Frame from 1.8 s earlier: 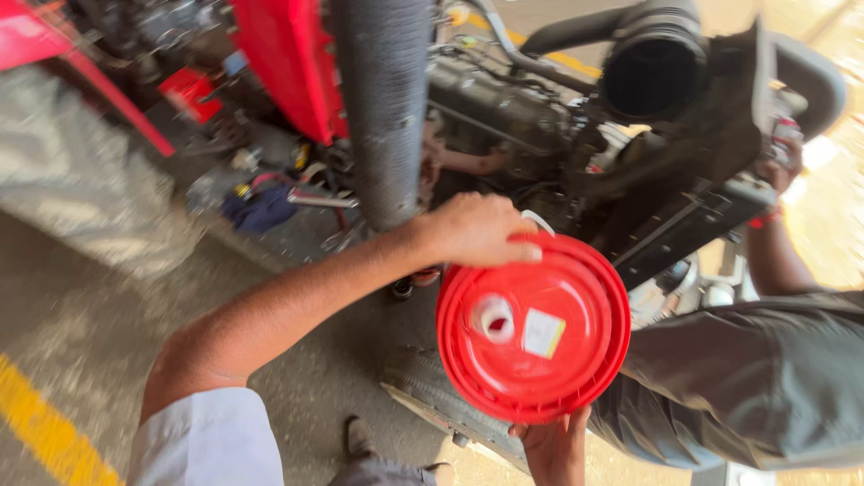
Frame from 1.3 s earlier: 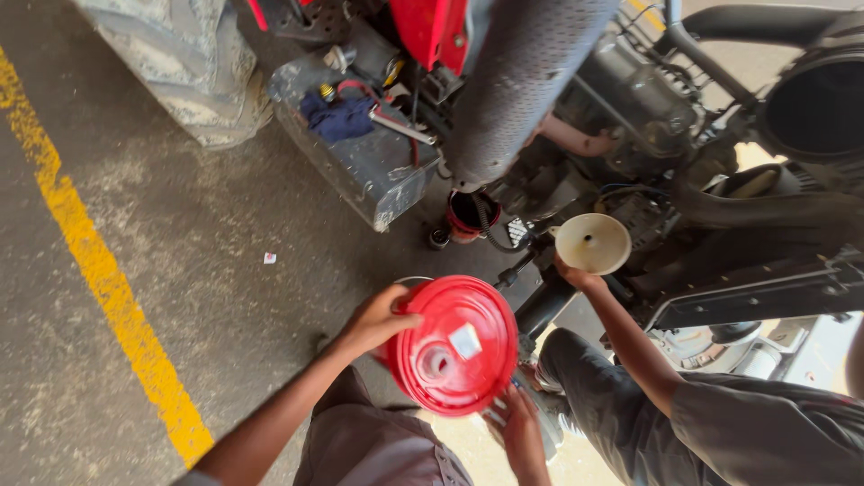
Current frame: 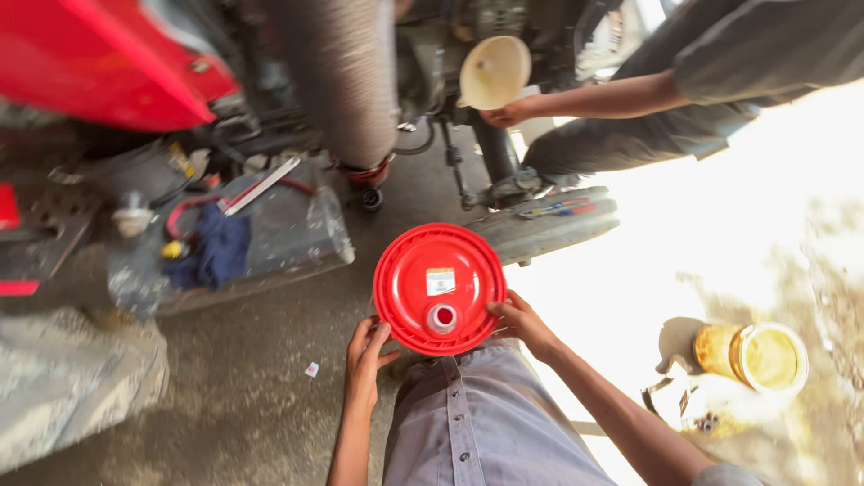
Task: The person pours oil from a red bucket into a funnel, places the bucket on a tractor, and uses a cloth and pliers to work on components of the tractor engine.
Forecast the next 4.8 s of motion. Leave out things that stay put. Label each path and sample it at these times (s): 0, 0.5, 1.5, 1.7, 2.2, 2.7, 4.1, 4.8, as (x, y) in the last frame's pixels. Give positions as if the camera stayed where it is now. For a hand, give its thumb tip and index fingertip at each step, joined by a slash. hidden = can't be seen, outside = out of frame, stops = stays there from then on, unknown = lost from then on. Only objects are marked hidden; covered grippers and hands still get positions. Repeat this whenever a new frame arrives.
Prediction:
red oil bucket: (440, 289) (493, 276) (513, 479) (488, 482) (508, 420) stops
left hand: (384, 325)/(387, 316) (465, 275)/(462, 269) (499, 335)/(495, 335) (500, 348)/(496, 348) (472, 359)/(465, 357) (489, 346)/(479, 341) (620, 240)/(614, 241) (673, 92)/(679, 74)
right hand: (494, 303)/(490, 295) (565, 296)/(563, 291) outside (592, 481)/(571, 478) (563, 436)/(554, 431) (557, 386)/(552, 382) (633, 307)/(621, 305) (658, 289)/(651, 285)

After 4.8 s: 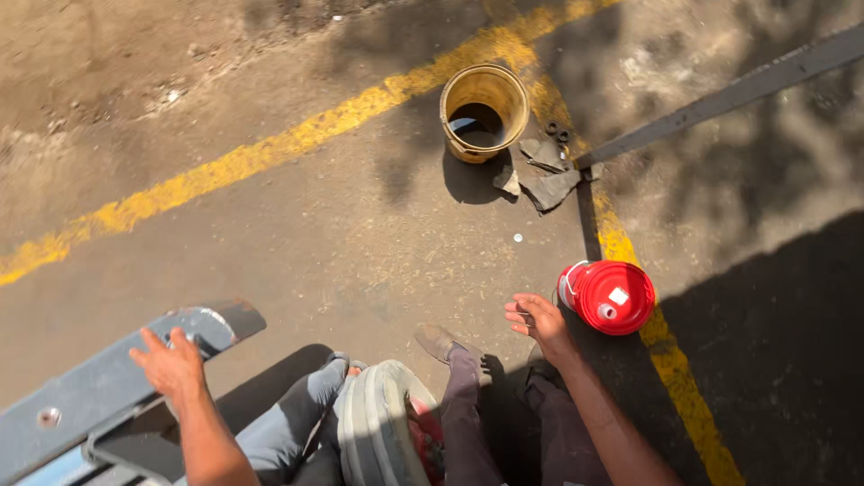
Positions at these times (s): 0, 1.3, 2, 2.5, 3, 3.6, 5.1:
red oil bucket: (609, 297) (558, 324) (548, 342) outside outside outside hidden
white spout cap: hidden (555, 354) (552, 361) (550, 442) outside outside outside
left hand: (180, 320)/(139, 320) (527, 329)/(506, 324) (535, 361)/(502, 356) outside outside outside unknown
right hand: (526, 301)/(515, 298) (563, 354)/(561, 346) (562, 368)/(562, 352) (554, 452)/(542, 427) outside outside unknown

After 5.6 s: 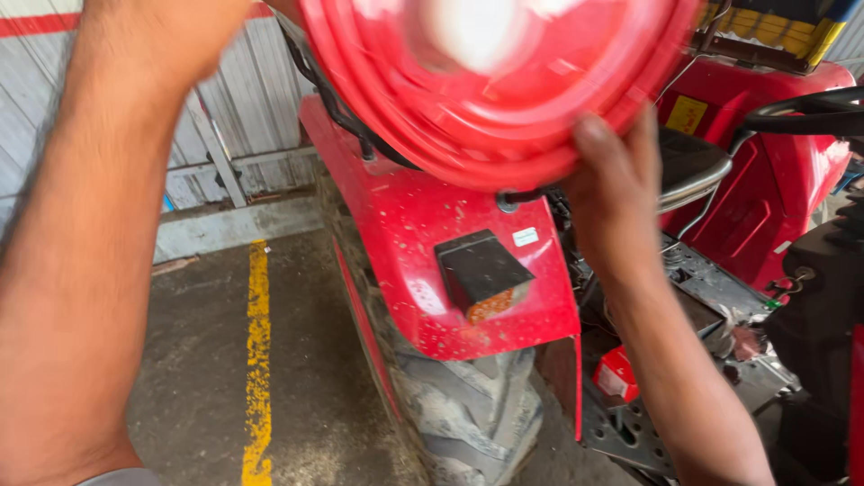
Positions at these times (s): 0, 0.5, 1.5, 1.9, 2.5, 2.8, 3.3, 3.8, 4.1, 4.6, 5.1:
red oil bucket: (493, 74) outside (406, 51) (405, 104) hidden hidden hidden hidden hidden hidden hidden
right hand: (591, 117)/(600, 59) outside (486, 35)/(494, 34) (576, 173)/(576, 149) outside outside outside outside outside outside outside

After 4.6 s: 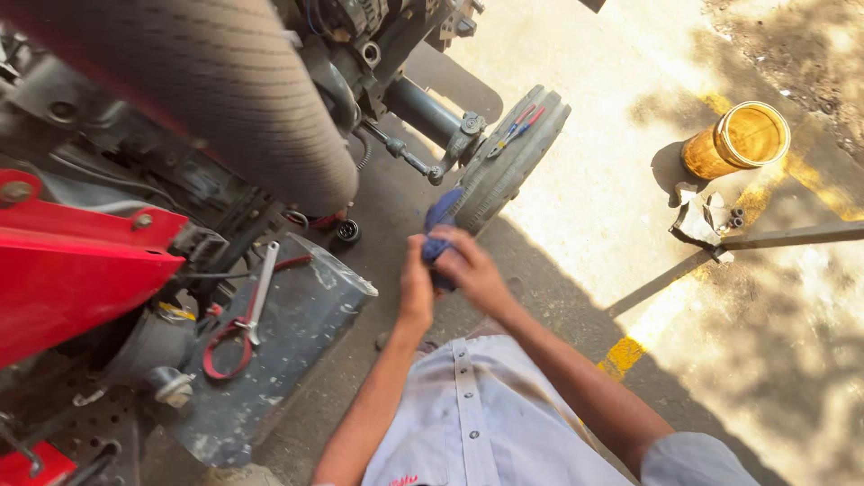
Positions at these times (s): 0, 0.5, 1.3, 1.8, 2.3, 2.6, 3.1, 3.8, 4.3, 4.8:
dark blue cloth: (439, 236) (614, 136) outside (412, 3) outside outside outside hidden hidden hidden
black and yellow oil filler cap: hidden (629, 128) outside (394, 1) outside outside outside outside stops
left hand: (413, 245)/(438, 253) (497, 171)/(511, 157) (487, 52)/(492, 57) (403, 116)/(416, 109) (396, 70)/(353, 46) (352, 52)/(343, 54) (336, 52)/(335, 57) (308, 55)/(307, 52) (310, 58)/(313, 61) (309, 58)/(311, 62)
right hand: (451, 247)/(447, 240) (535, 183)/(527, 164) (483, 82)/(489, 99) (449, 88)/(443, 94) (391, 50)/(380, 47) (344, 32)/(336, 16) (342, 43)/(331, 35) (347, 59)/(339, 45) (343, 59)/(334, 44) (340, 58)/(332, 47)

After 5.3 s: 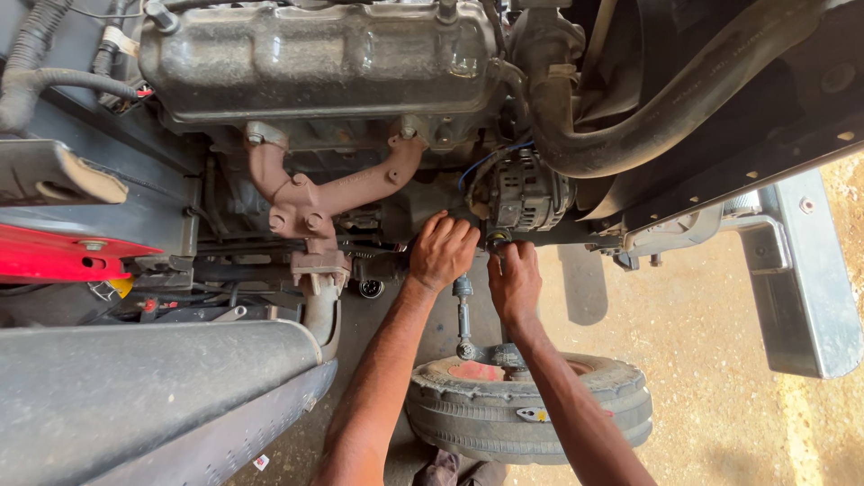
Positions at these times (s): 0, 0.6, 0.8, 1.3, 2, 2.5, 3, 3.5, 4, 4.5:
right hand: (493, 256)/(501, 249) (491, 248)/(506, 244) (494, 242)/(509, 246) (488, 248)/(509, 246) (487, 250)/(502, 259) (501, 241)/(508, 250) (490, 249)/(508, 246) (493, 244)/(514, 245) (503, 240)/(500, 254) (510, 239)/(504, 253)

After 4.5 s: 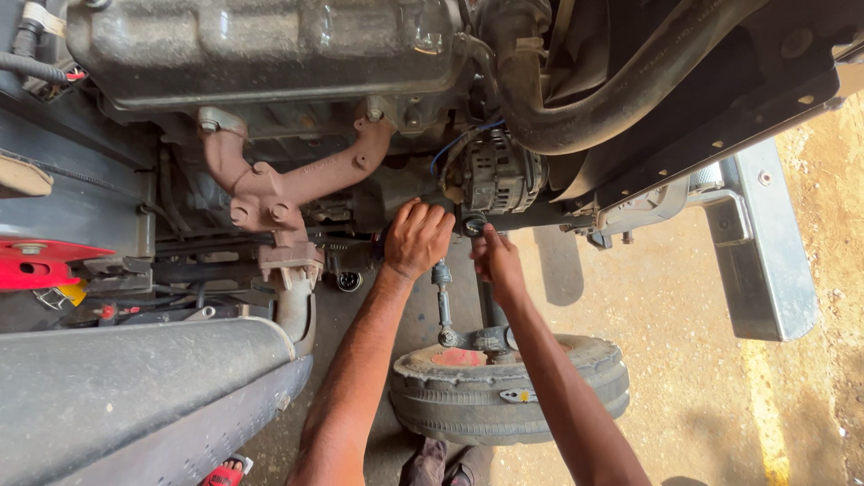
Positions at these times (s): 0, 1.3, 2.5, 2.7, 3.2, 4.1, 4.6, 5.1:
dark blue cloth: hidden hidden hidden hidden hidden (496, 334) (581, 288) (585, 289)
black and yellow oil filler cap: (474, 224) (470, 221) (469, 222) (465, 224) (466, 221) (505, 214) stops
red and blue handled pliers: (524, 396) (524, 396) (524, 396) (524, 396) (524, 396) (582, 367) (708, 314) (739, 261)
left hand: (446, 221)/(443, 226) (443, 219)/(440, 224) (439, 217)/(436, 223) (440, 216)/(436, 225) (441, 216)/(434, 224) (495, 304)/(499, 294) (543, 279)/(557, 260) (566, 257)/(581, 252)
right hand: (486, 225)/(481, 239) (475, 238)/(487, 230) (467, 223)/(473, 238) (461, 236)/(484, 229) (459, 226)/(472, 241) (592, 387)/(583, 360) (632, 337)/(611, 317) (652, 311)/(633, 276)

